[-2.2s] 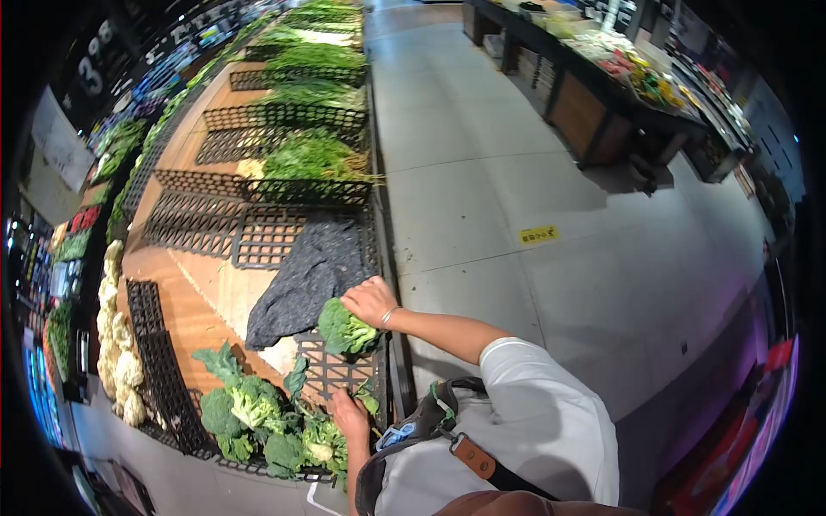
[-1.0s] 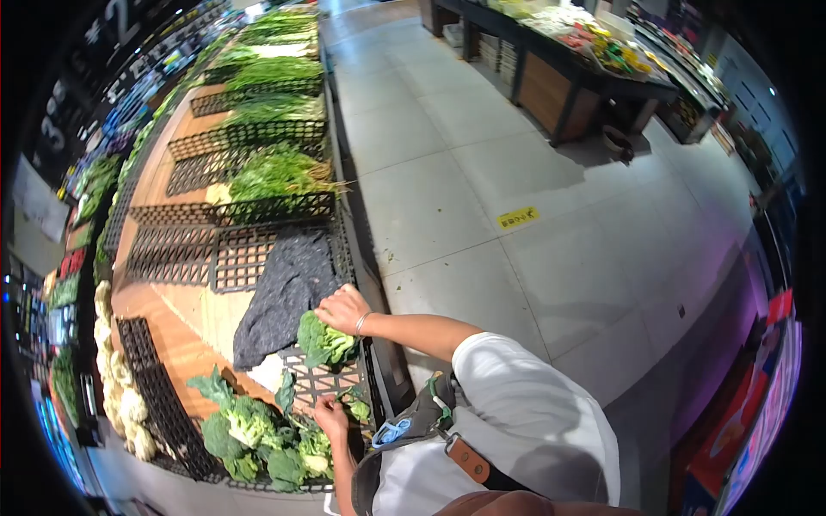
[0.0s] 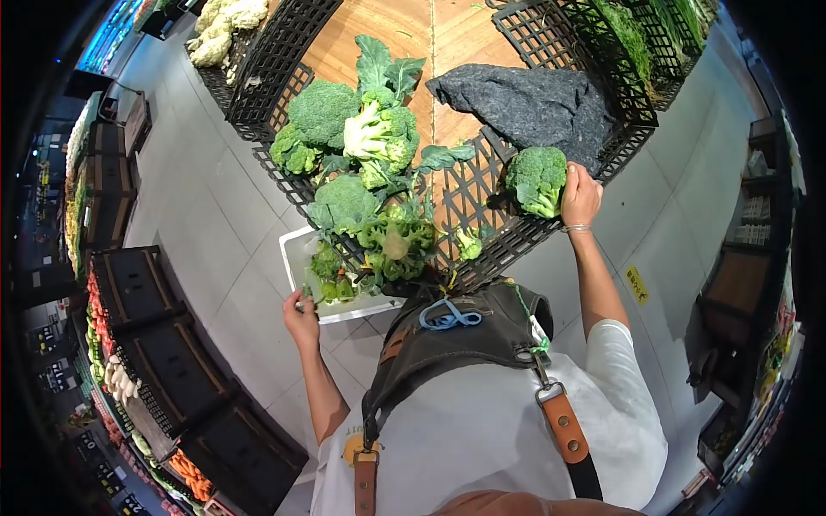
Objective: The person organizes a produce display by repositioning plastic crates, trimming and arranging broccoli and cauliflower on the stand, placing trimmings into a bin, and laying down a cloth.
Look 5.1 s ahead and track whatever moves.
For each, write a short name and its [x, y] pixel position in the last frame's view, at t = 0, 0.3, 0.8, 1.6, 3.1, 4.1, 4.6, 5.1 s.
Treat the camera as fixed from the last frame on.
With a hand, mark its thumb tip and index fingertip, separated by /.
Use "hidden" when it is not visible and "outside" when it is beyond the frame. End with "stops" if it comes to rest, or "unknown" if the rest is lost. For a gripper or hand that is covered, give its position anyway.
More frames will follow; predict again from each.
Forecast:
large broccoli head: [398, 244] [398, 244] [398, 244] [398, 244] [281, 250] [490, 221] stops
left hand: [309, 298]/[300, 289] [357, 247]/[344, 232] [420, 204]/[419, 164] [424, 196]/[418, 186] [289, 252]/[305, 238] [458, 195]/[450, 181] [417, 237]/[414, 222] [384, 237]/[380, 228]

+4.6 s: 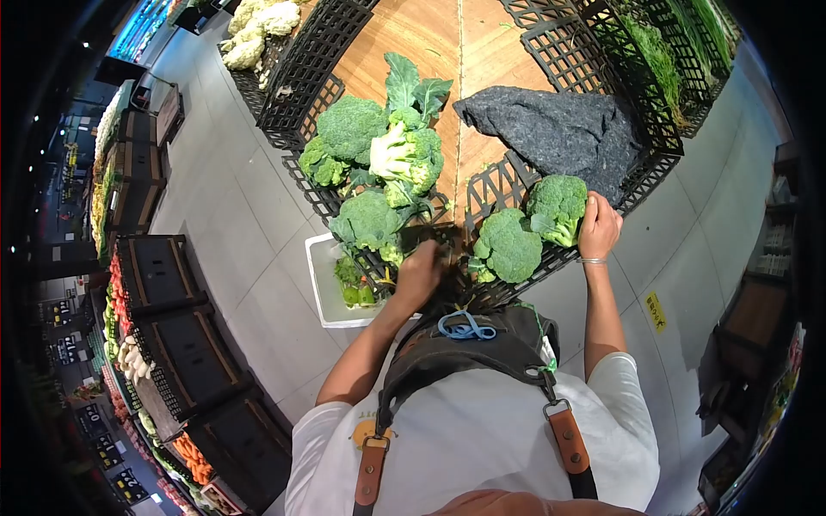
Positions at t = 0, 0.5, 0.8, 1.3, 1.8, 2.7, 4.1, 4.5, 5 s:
broccoli head with long leaves: [405, 156] [405, 156] [405, 156] [405, 156] [407, 154] [435, 216] [416, 257] stops
round dark green broccoli head: [352, 129] [352, 129] [352, 129] [352, 129] [352, 129] [352, 129] [318, 113] [295, 115] [295, 120]
left hand: [436, 257]/[434, 242] [405, 253]/[402, 244] [409, 251]/[408, 248] [338, 295]/[326, 279] [434, 194]/[393, 147] [424, 239]/[417, 223] [313, 97]/[293, 98] [298, 112]/[270, 103] [358, 138]/[346, 128]

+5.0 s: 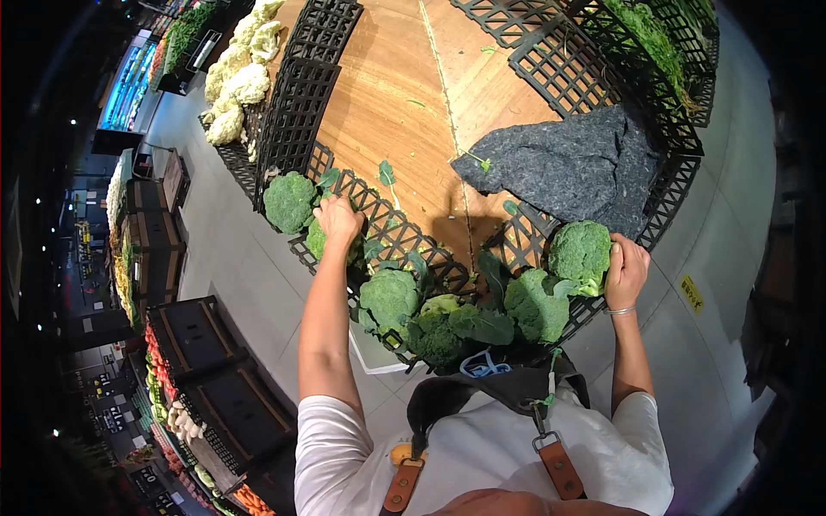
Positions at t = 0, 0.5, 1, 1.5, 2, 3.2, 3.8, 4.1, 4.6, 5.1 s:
small broccoli leaf with pale stem: [386, 174] [399, 172] [298, 299] hidden hidden hidden hidden hidden hidden hidden
small dark leaf scrap: hidden hidden hidden hidden hidden [375, 221] [305, 313] hidden hidden hidden
left hand: [359, 210]/[345, 201] [401, 181]/[392, 181] [306, 308]/[298, 307] [385, 276]/[360, 248] [385, 256]/[371, 234] [378, 223]/[366, 213] [308, 307]/[304, 306] [354, 334]/[341, 325] [372, 321]/[352, 310] [372, 322]/[352, 310]

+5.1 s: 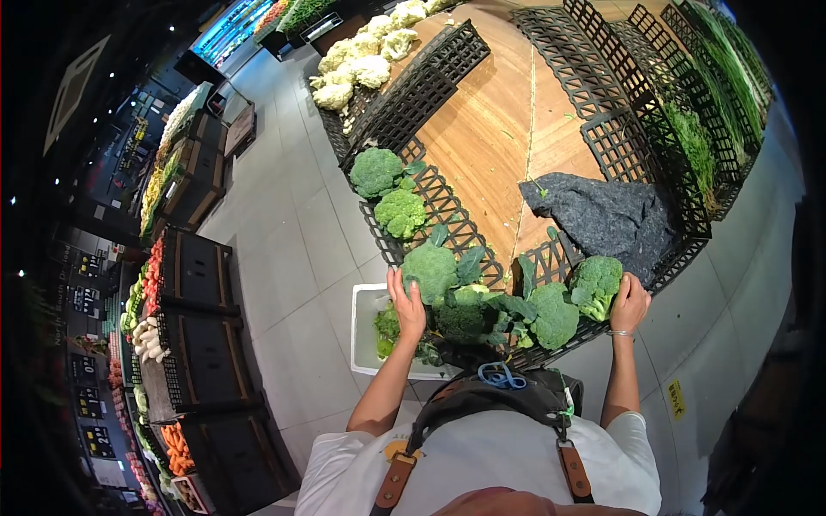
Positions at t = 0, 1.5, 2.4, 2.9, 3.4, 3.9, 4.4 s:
right hand: [627, 278]/[626, 276] [625, 278]/[626, 275] [626, 277]/[626, 274] [610, 142]/[625, 129] [627, 124]/[634, 122] [646, 156]/[653, 162] [651, 153]/[653, 158]

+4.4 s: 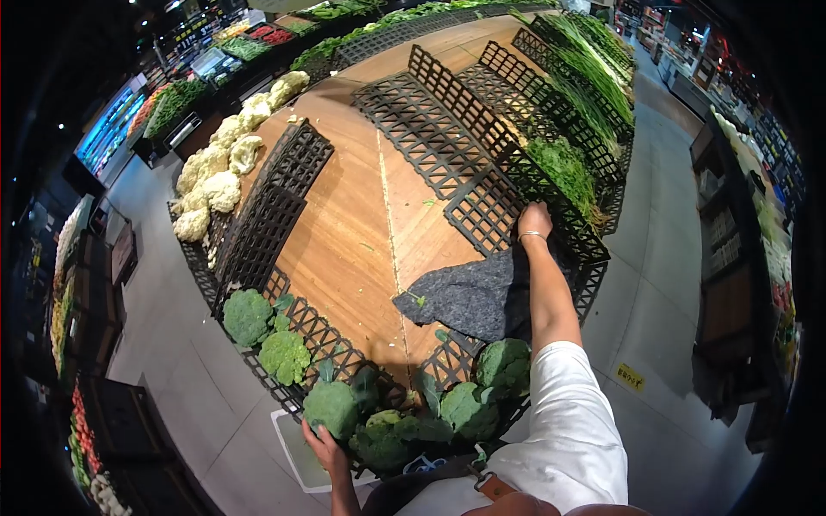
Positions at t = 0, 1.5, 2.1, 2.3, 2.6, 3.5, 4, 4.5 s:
right hand: [525, 205]/[528, 208] [525, 212]/[534, 214] [485, 194]/[486, 192] [471, 197]/[474, 195] [469, 194]/[475, 197] [434, 189]/[436, 188] [361, 228]/[363, 241] [263, 489]/[263, 483]

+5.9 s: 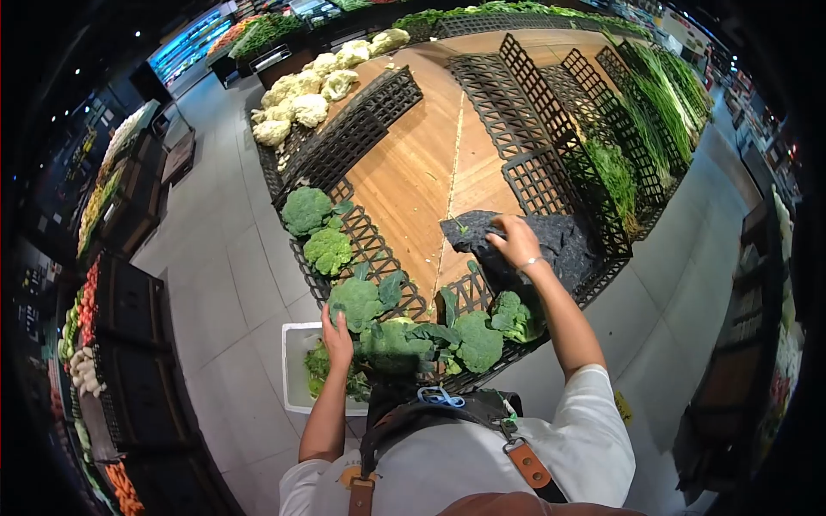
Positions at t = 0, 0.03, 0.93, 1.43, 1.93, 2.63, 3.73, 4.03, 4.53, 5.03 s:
right hand: [490, 237]/[497, 222] [482, 233]/[489, 221] [441, 184]/[446, 182] [407, 185]/[409, 181] [337, 275]/[332, 266] [444, 266]/[445, 258] [424, 311]/[417, 307] [424, 314]/[418, 312] [414, 277]/[411, 272] [345, 308]/[334, 293]

